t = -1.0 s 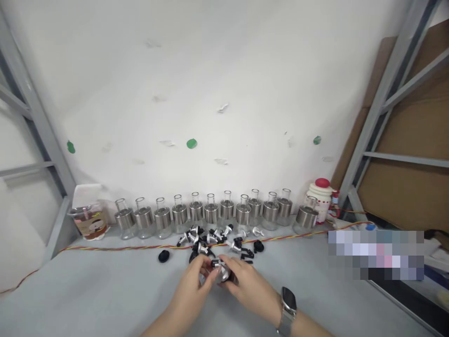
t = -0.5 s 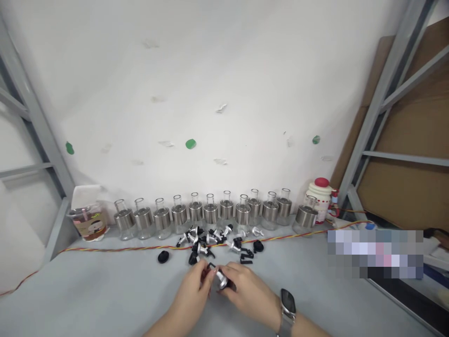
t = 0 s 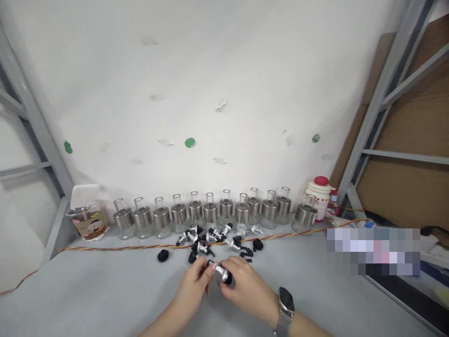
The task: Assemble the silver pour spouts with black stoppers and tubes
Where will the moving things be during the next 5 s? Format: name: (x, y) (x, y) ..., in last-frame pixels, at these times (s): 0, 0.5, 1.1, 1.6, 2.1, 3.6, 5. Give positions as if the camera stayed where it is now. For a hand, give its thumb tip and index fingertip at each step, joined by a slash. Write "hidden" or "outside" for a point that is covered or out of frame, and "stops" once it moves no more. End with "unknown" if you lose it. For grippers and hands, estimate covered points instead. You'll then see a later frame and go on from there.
silver pour spout: (220, 271) (231, 254) (220, 274) (215, 273) (219, 265) (218, 260) (206, 266)
black ribbed stopper: (228, 278) (238, 260) (227, 276) (224, 279) (226, 270) (224, 262) hidden
left hand: (215, 264)/(208, 276) (208, 256)/(212, 249) (215, 267)/(216, 279) (199, 241)/(202, 253) (213, 264)/(214, 262) (214, 254)/(209, 275) (190, 268)/(198, 254)
right hand: (225, 282)/(219, 278) (234, 259)/(227, 247) (223, 284)/(217, 271) (224, 282)/(216, 267) (220, 261)/(215, 265) (223, 255)/(226, 267) (247, 241)/(245, 241)

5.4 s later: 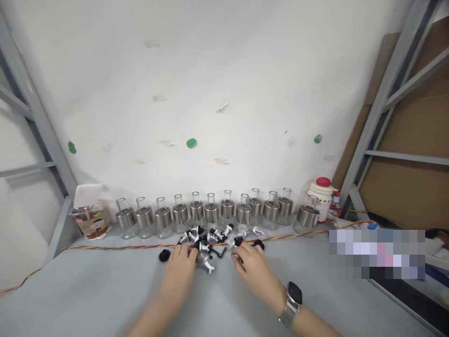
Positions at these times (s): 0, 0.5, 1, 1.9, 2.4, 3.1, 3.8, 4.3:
silver pour spout: (208, 266) (214, 262) (204, 259) (178, 253) stops
black ribbed stopper: hidden hidden hidden (209, 281) (212, 285) (211, 282) (209, 278) (218, 280)
left hand: (190, 260)/(198, 255) (199, 252)/(205, 241) (197, 262)/(206, 248) (207, 277)/(211, 282) (219, 279)/(219, 277) (222, 280)/(213, 287) (215, 278)/(214, 275) (215, 284)/(219, 279)
right hand: (237, 254)/(232, 259) (229, 267)/(217, 254) (231, 267)/(219, 257) (214, 285)/(221, 288) (224, 260)/(228, 271) (224, 255)/(231, 272) (220, 267)/(220, 270) (224, 267)/(225, 278)

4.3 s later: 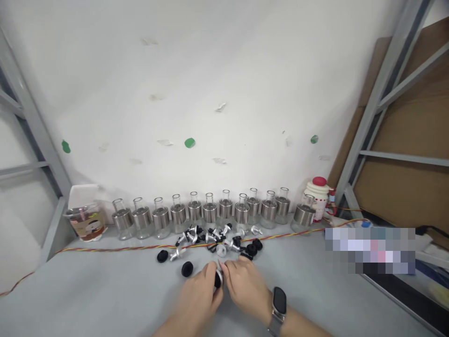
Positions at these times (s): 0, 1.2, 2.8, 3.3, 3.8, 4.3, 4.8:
silver pour spout: (220, 275) (218, 268) (215, 270) (215, 270) (225, 259) (221, 262) (221, 262)
black ribbed stopper: (217, 280) (210, 269) (207, 271) (208, 270) (207, 265) (197, 260) (197, 260)
left hand: (214, 284)/(217, 279) (213, 269)/(207, 275) (211, 263)/(210, 277) (207, 256)/(209, 277) (206, 260)/(206, 262) (177, 239)/(179, 236) (207, 258)/(202, 247)
right hand: (223, 267)/(224, 278) (220, 262)/(225, 273) (222, 274)/(217, 283) (221, 273)/(219, 280) (231, 263)/(225, 264) (233, 235)/(221, 231) (222, 232)/(221, 233)

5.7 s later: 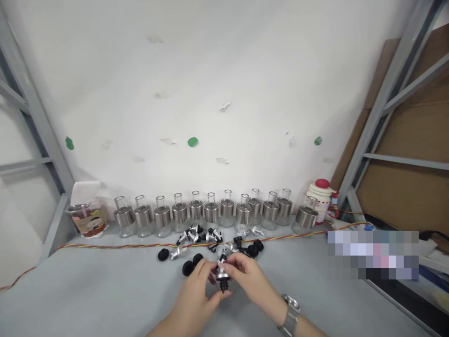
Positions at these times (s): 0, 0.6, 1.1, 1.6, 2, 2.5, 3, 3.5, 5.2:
silver pour spout: (222, 271) (221, 274) (214, 262) (218, 268) (223, 282) (217, 262) (221, 263) (226, 271) (217, 269)
black ribbed stopper: (224, 284) (220, 284) (209, 271) (211, 276) (217, 288) (208, 272) (215, 271) (218, 275) hidden
left hand: (226, 292)/(223, 270) (225, 285)/(224, 279) (218, 271)/(211, 271) (216, 281)/(218, 267) (225, 290)/(222, 285) (216, 273)/(215, 259) (220, 279)/(217, 264) (221, 280)/(218, 279) unknown
right hand: (222, 265)/(225, 270) (225, 263)/(228, 273) (241, 239)/(243, 252) (231, 256)/(225, 244) (223, 269)/(226, 276) (243, 239)/(243, 252) (227, 251)/(230, 276) (226, 262)/(234, 279) (226, 273)/(221, 283)

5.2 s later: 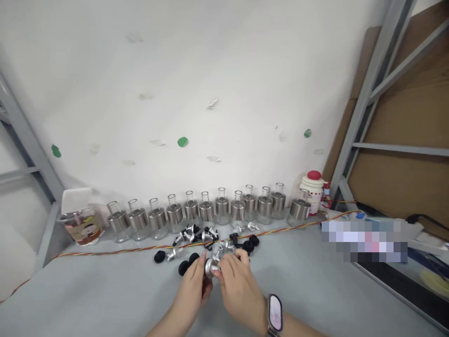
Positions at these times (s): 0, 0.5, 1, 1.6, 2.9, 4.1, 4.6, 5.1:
black ribbed stopper: hidden (208, 269) (203, 257) (193, 257) stops
silver pour spout: hidden (211, 234) (211, 234) (208, 236) (213, 258) (210, 265) (209, 265) (207, 284)
right hand: (220, 270)/(216, 281) (220, 256)/(224, 280) (227, 266)/(221, 266) (208, 239)/(206, 232) (226, 271)/(217, 246) (225, 247)/(231, 262) (234, 247)/(231, 246) (213, 279)/(208, 277)

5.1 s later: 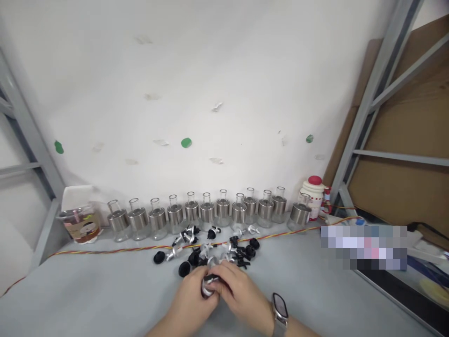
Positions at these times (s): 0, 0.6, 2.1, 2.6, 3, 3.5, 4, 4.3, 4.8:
silver pour spout: (208, 286) (211, 282) (218, 277) (215, 271) (215, 270) (213, 267) (214, 262) (214, 262) hidden
black ribbed stopper: (203, 282) (206, 295) hidden (210, 272) (209, 271) (207, 267) (199, 262) stops
left hand: (211, 286)/(215, 282) (209, 283)/(210, 286) (216, 265)/(221, 274) (208, 270)/(213, 276) (209, 259)/(214, 262) (201, 260)/(204, 266) unknown
right hand: (214, 281)/(209, 278) (233, 251)/(229, 263) (219, 262)/(219, 290) (217, 259)/(216, 279) (221, 266)/(220, 280) (218, 258)/(220, 279) (246, 263)/(240, 257) (225, 242)/(214, 235) (213, 231)/(211, 228)

